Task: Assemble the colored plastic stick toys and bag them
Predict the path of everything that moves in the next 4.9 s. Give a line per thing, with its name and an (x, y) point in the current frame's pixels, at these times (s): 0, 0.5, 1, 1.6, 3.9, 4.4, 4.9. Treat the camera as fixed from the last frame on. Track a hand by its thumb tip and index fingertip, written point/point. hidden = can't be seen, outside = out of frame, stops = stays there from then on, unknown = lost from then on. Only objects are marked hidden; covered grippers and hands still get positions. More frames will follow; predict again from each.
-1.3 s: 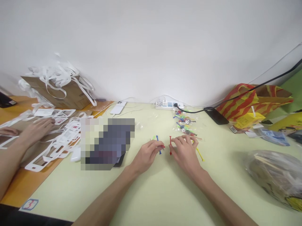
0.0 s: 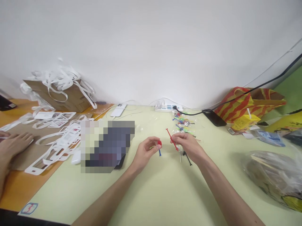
red plastic arrow stick: (172, 139) (168, 148) (168, 149) (167, 155) (165, 145) stops
red round plastic base: (159, 144) (165, 148) (165, 149) (165, 155) (165, 143) stops
white smartphone: (118, 110) (118, 110) (118, 110) (118, 110) (119, 105) (115, 111) (108, 124)
left hand: (161, 146)/(160, 141) (167, 153)/(166, 147) (166, 153)/(166, 148) (167, 158)/(166, 155) (123, 112)/(121, 107) unknown
right hand: (171, 138)/(169, 142) (168, 145)/(166, 150) (168, 146)/(169, 150) (168, 151)/(171, 156) (193, 143)/(193, 147) (194, 143)/(194, 147) (188, 153)/(188, 158)

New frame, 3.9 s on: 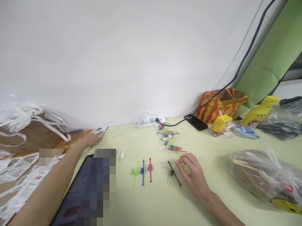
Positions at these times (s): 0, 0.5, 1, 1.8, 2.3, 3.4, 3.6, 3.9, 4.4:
white smartphone: (98, 132) (90, 144) (74, 168) (49, 202) (39, 211) outside outside outside outside
right hand: (179, 164)/(180, 168) (179, 163)/(180, 168) (172, 181)/(174, 189) (173, 192)/(174, 200) (170, 201)/(171, 211) (170, 203)/(170, 213) (169, 203)/(170, 214) (169, 204)/(169, 214) (168, 206)/(169, 215)

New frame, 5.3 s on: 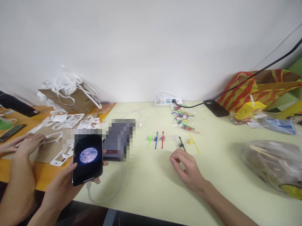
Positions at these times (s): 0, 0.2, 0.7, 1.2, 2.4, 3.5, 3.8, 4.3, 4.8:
white smartphone: (88, 157) (89, 155) (92, 151) (91, 151) (90, 152) (92, 153) (93, 153) (94, 152) (101, 164)
white charging cable: (103, 202) (105, 201) (111, 194) (110, 195) (110, 195) (112, 196) (113, 196) (113, 196) (123, 202)
left hand: (84, 165)/(93, 147) (85, 165)/(93, 144) (92, 165)/(93, 140) (91, 162)/(93, 139) (86, 159)/(94, 139) (87, 162)/(93, 140) (87, 167)/(93, 142) (101, 170)/(95, 143) (112, 181)/(107, 156)

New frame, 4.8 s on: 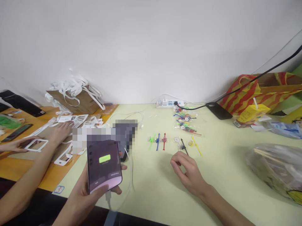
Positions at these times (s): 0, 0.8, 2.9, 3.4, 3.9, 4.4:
white smartphone: (104, 163) (113, 179) (117, 169) (116, 169) (113, 161) (114, 159)
white charging cable: (124, 202) (126, 225) (131, 214) (130, 215) stops
left hand: (114, 181)/(109, 156) (124, 203)/(122, 169) (129, 189)/(123, 159) (124, 188)/(124, 160) (113, 170)/(111, 145) (120, 171)/(112, 145)

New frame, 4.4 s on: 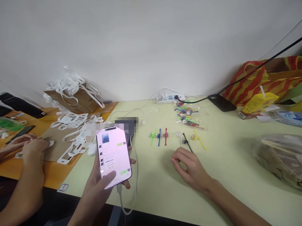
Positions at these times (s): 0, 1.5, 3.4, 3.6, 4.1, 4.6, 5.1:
white smartphone: (114, 156) (121, 55) (135, 105) stops
white charging cable: (131, 212) (132, 109) (121, 116) (120, 115) (117, 111) stops
left hand: (119, 168)/(111, 142) (132, 72)/(128, 60) (126, 99)/(125, 94) unknown
right hand: (174, 160)/(175, 166) (173, 160)/(173, 167) (183, 133)/(182, 134) (179, 133)/(179, 134) (178, 135)/(177, 138) (180, 135)/(179, 137) (179, 140)/(177, 140)

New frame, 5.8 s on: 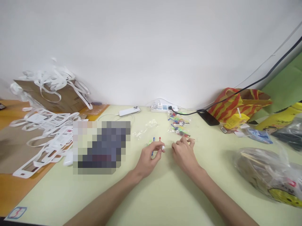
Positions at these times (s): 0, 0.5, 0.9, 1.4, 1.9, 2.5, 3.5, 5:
white round plastic base: (163, 148) (164, 148) (164, 149) (166, 151) (166, 150) (165, 152) (169, 150) (169, 143)
white plastic arrow stick: (174, 149) (174, 144) (169, 148) (168, 150) (167, 149) (166, 153) (170, 152) (170, 145)
left hand: (162, 152)/(166, 147) (167, 153)/(164, 147) (166, 153)/(165, 148) (168, 155)/(166, 150) (167, 154)/(165, 150) (165, 155)/(165, 152) (160, 152)/(160, 146) (162, 149)/(167, 144)
right hand: (177, 149)/(174, 153) (173, 144)/(174, 143) (170, 150)/(171, 149) (170, 151)/(170, 152) (170, 151)/(171, 154) (170, 155)/(168, 155) (171, 152)/(165, 149) unknown

